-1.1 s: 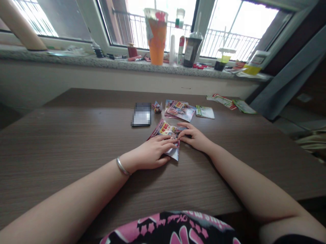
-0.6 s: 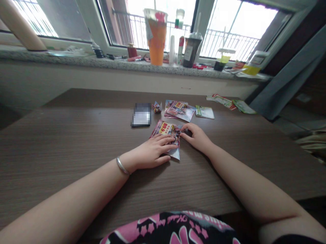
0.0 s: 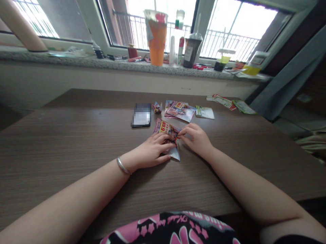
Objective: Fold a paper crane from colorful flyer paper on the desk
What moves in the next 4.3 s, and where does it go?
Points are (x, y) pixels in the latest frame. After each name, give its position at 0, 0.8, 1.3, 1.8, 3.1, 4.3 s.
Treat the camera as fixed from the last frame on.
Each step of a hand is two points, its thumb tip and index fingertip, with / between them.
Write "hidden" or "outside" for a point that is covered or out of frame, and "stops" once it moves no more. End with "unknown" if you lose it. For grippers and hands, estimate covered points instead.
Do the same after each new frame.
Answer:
left hand: (171, 157)/(176, 147) (170, 151)/(170, 126) (171, 156)/(176, 129) (172, 157)/(174, 127) (171, 147)/(177, 131) (167, 146)/(171, 142)
right hand: (180, 136)/(179, 137) (179, 141)/(180, 135) (179, 135)/(183, 132) (177, 141)/(179, 139) (174, 144)/(173, 142) (177, 141)/(175, 141)

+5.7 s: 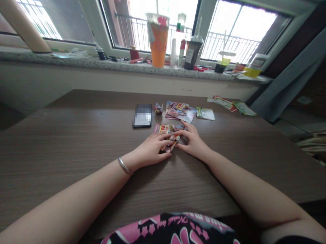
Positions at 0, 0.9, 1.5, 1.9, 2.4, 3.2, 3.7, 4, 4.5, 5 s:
left hand: (171, 154)/(175, 145) (168, 148)/(170, 140) (171, 150)/(165, 121) (170, 147)/(166, 122) (170, 150)/(170, 134) (170, 149)/(173, 132) (172, 147)/(173, 134) (172, 147)/(175, 130) (170, 140)/(170, 138) (170, 139)/(170, 140)
right hand: (175, 145)/(174, 135) (177, 143)/(172, 142) (178, 141)/(174, 142) (177, 143)/(174, 145) (177, 145)/(171, 145) (176, 143)/(175, 144) (175, 142)/(174, 140) (174, 142)/(175, 142) (177, 140)/(179, 143) (176, 140)/(179, 142)

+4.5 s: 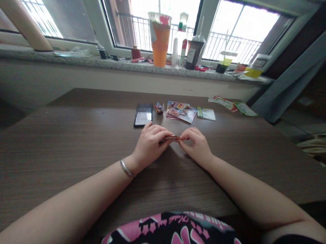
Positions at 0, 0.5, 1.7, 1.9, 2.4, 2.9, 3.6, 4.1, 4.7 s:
colorful folded flyer paper: (173, 138) (173, 140) (173, 130) (173, 130) (177, 131) (176, 134) stops
left hand: (172, 139)/(172, 138) (172, 139)/(172, 140) (171, 138)/(174, 137) (170, 137)/(173, 136) (173, 140)/(174, 140) (170, 139)/(172, 139) (174, 143)/(175, 143) stops

